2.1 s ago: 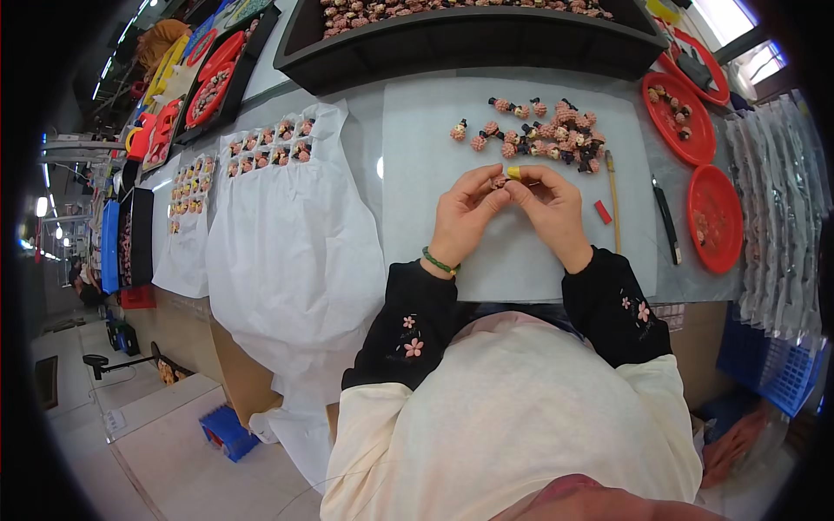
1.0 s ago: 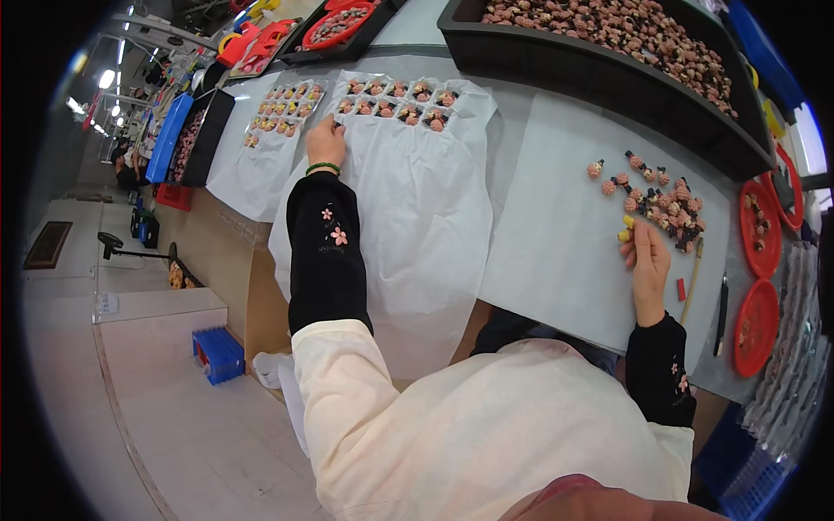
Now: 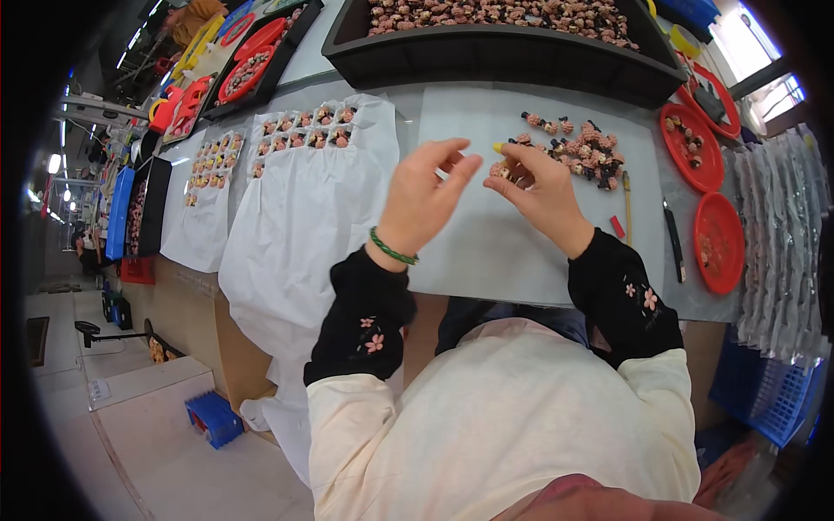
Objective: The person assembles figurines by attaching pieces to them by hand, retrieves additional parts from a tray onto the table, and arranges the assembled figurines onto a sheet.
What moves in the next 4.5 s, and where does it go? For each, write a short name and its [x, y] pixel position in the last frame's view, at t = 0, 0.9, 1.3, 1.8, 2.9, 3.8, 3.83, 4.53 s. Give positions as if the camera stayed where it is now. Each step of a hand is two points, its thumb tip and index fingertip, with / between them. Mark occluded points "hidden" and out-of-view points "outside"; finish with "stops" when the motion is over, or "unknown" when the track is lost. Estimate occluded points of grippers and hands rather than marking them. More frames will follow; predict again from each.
pink and black figurine: [500, 171] [503, 185] [486, 205] [495, 197] hidden hidden hidden [278, 166]
pink and black figurine: [509, 150] [509, 150] [513, 170] [518, 194] [523, 201] hidden hidden hidden
pink and black figurine: [523, 140] [523, 140] [523, 140] [523, 140] [523, 140] [523, 140] [523, 140] [511, 157]
left hand: [474, 164]/[464, 149] [492, 187]/[499, 171] [484, 177]/[492, 166] [514, 195]/[513, 183] [528, 210]/[527, 183] [279, 162]/[272, 163] [280, 160]/[272, 163] [370, 136]/[358, 121]
right hand: [492, 184]/[497, 152] [525, 182]/[527, 157] [509, 161]/[511, 140] [525, 207]/[530, 182] [534, 197]/[531, 193] [558, 183]/[538, 185] [556, 184]/[537, 184] [517, 160]/[517, 140]

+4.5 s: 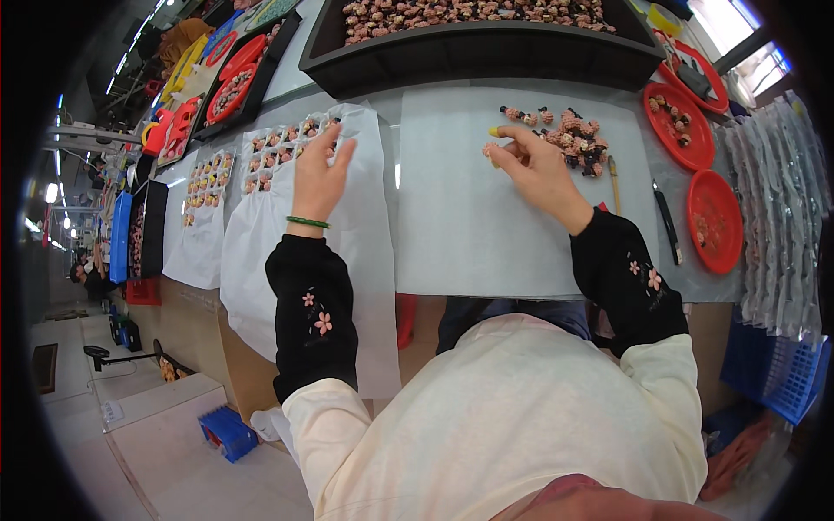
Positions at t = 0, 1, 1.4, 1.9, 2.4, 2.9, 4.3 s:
pink and black figurine: [491, 151] [495, 179] [494, 175] [491, 177] [488, 178] [485, 180] hidden
pink and black figurine: [516, 152] [516, 152] [512, 162] [506, 175] [514, 180] [509, 185] hidden
left hand: [352, 144]/[339, 130] [487, 179]/[495, 161] [486, 177]/[491, 154] [490, 173]/[498, 161] [500, 183]/[508, 170] [494, 178]/[493, 156] [293, 176]/[284, 166]
right hand: [497, 154]/[496, 134] [511, 188]/[517, 164] [524, 161]/[514, 147] [516, 173]/[512, 157] [517, 191]/[523, 166] [521, 191]/[522, 173] [534, 173]/[521, 174]

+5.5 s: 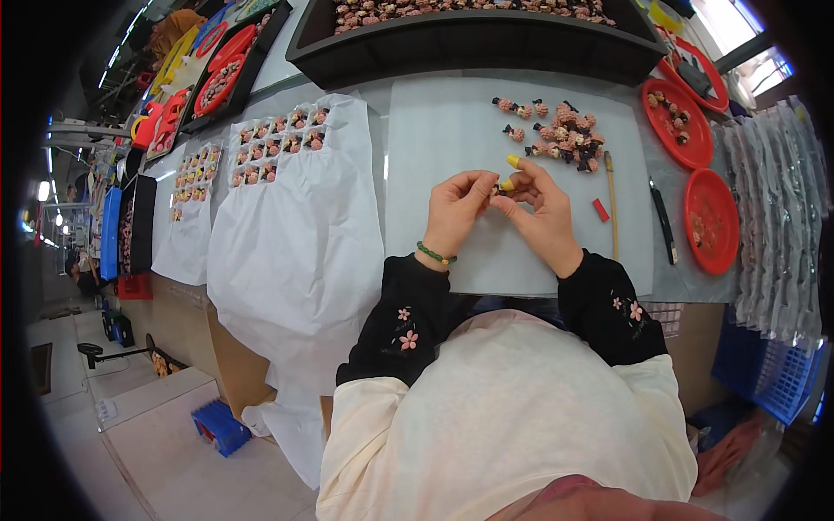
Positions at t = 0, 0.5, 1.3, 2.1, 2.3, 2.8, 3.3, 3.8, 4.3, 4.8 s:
pink and black figurine: [496, 189] [491, 183] [482, 203] [478, 179] [482, 176] hidden hidden hidden hidden hidden
pink and black figurine: [515, 133] [515, 133] [497, 179] [498, 179] [494, 193] [480, 139] [279, 167] [283, 168] stops
pink and black figurine: [503, 104] [503, 104] [503, 104] [503, 104] [503, 104] [503, 104] [503, 104] [507, 104] [498, 155] [500, 185]
left hand: [489, 179]/[497, 177] [481, 180]/[489, 162] [484, 175]/[495, 174] [483, 176]/[485, 159] [485, 179]/[488, 161] [497, 149]/[487, 118] [289, 163]/[277, 154] [321, 161]/[282, 155] [453, 168]/[458, 164] [489, 179]/[498, 172]
right hand: [498, 202]/[511, 160] [498, 197]/[512, 157] [501, 187]/[508, 169] [512, 182]/[516, 161] [506, 186]/[506, 172] [534, 161]/[518, 157] [526, 165]/[510, 163] [503, 110]/[503, 87] [493, 161]/[496, 133] [507, 196]/[525, 156]

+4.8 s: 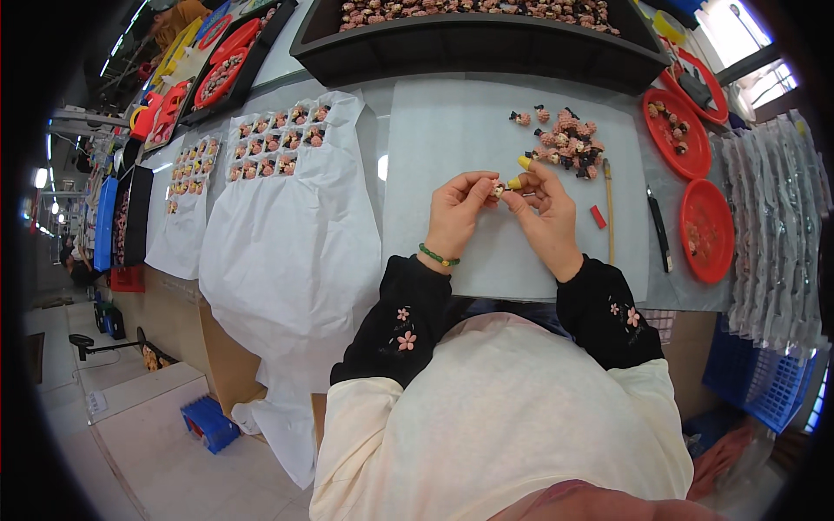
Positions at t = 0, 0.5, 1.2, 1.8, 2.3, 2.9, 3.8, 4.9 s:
pink and black figurine: [498, 189] [498, 187] [485, 197] [476, 189] [477, 191] [479, 192] [481, 193] hidden
pink and black figurine: [540, 152] [540, 152] [520, 157] [497, 184] [499, 184] [499, 186] [506, 189] [506, 193]
left hand: [487, 182]/[497, 176] [489, 188]/[497, 165] [473, 172]/[491, 165] [491, 189]/[494, 173] [495, 195]/[498, 173] stops
right hand: [505, 200]/[524, 161] [504, 203]/[527, 162] [519, 169]/[514, 153] [511, 198]/[521, 169] [511, 197]/[522, 168] [542, 190]/[546, 169] [513, 207]/[524, 180] [528, 198]/[538, 175]

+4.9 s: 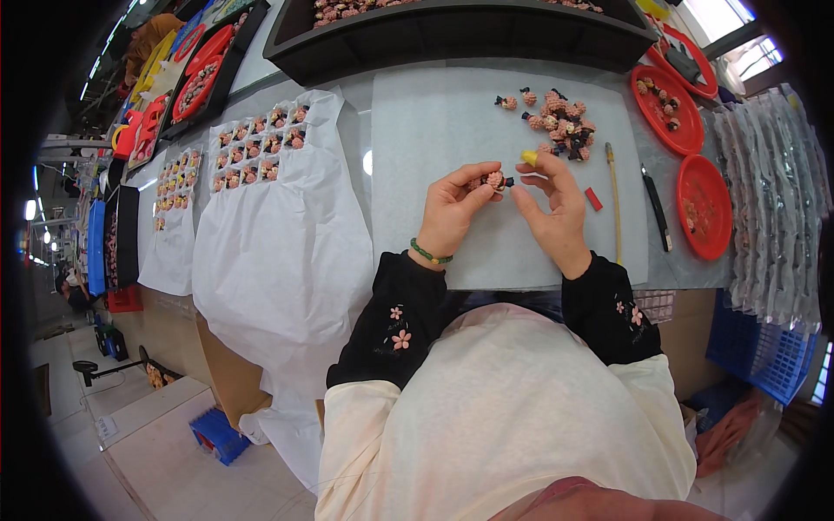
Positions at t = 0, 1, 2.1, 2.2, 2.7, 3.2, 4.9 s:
pink and black figurine: [498, 181] [503, 195] hidden hidden hidden [284, 153] [284, 153]
pink and black figurine: [507, 103] [507, 103] [507, 103] [507, 103] [492, 128] [476, 155] hidden
pink and black figurine: [533, 121] [533, 121] [533, 121] [533, 121] [533, 121] [533, 121] [487, 169]
left hand: [491, 186]/[498, 165] [499, 192]/[497, 166] [314, 161]/[279, 146] [316, 157]/[276, 142] [309, 146]/[272, 135] [462, 175]/[456, 152] [487, 180]/[492, 161]
right hand: [520, 184]/[530, 160] [509, 192]/[510, 177] [521, 182]/[507, 187] [520, 182]/[506, 187] [498, 128]/[495, 110] [480, 158]/[481, 147] [499, 167]/[497, 157]

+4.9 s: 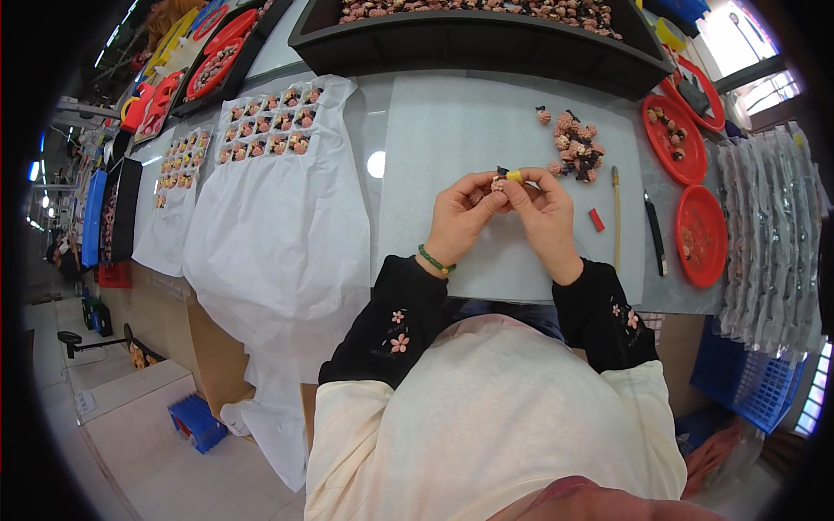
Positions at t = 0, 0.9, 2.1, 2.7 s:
black craft knife: [654, 231] [654, 231] [565, 211] [563, 214]
pink and black figurine: [499, 182] [494, 188] [503, 196] [508, 201]
right hand: [511, 181]/[510, 171] [533, 181]/[533, 168] [528, 211]/[531, 197] [521, 219]/[529, 207]

